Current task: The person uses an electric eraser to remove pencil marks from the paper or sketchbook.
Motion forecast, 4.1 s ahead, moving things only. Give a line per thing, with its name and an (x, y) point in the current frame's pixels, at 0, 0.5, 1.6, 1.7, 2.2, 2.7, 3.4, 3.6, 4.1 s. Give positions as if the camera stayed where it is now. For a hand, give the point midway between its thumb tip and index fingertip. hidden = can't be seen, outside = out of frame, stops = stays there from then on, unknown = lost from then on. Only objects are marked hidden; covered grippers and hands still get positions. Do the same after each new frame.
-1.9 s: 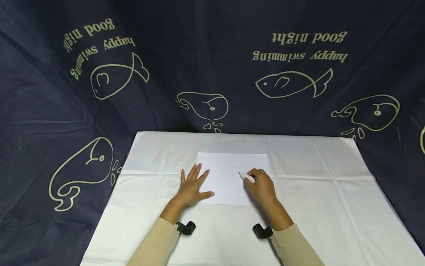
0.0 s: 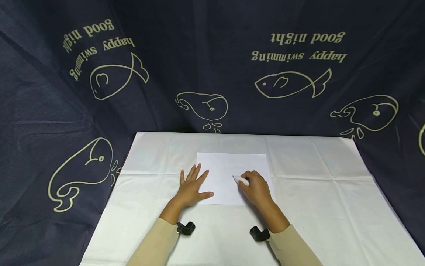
white electric eraser: (241, 180) (242, 178) (241, 175) (241, 175) (243, 174) (249, 172) (261, 178) (261, 180) (258, 182)
white sheet of paper: (232, 179) (232, 179) (232, 179) (232, 179) (232, 179) (230, 179) (218, 180) stops
right hand: (244, 181) (245, 179) (245, 176) (245, 175) (246, 174) (254, 173) (266, 174) (266, 176) (263, 179)

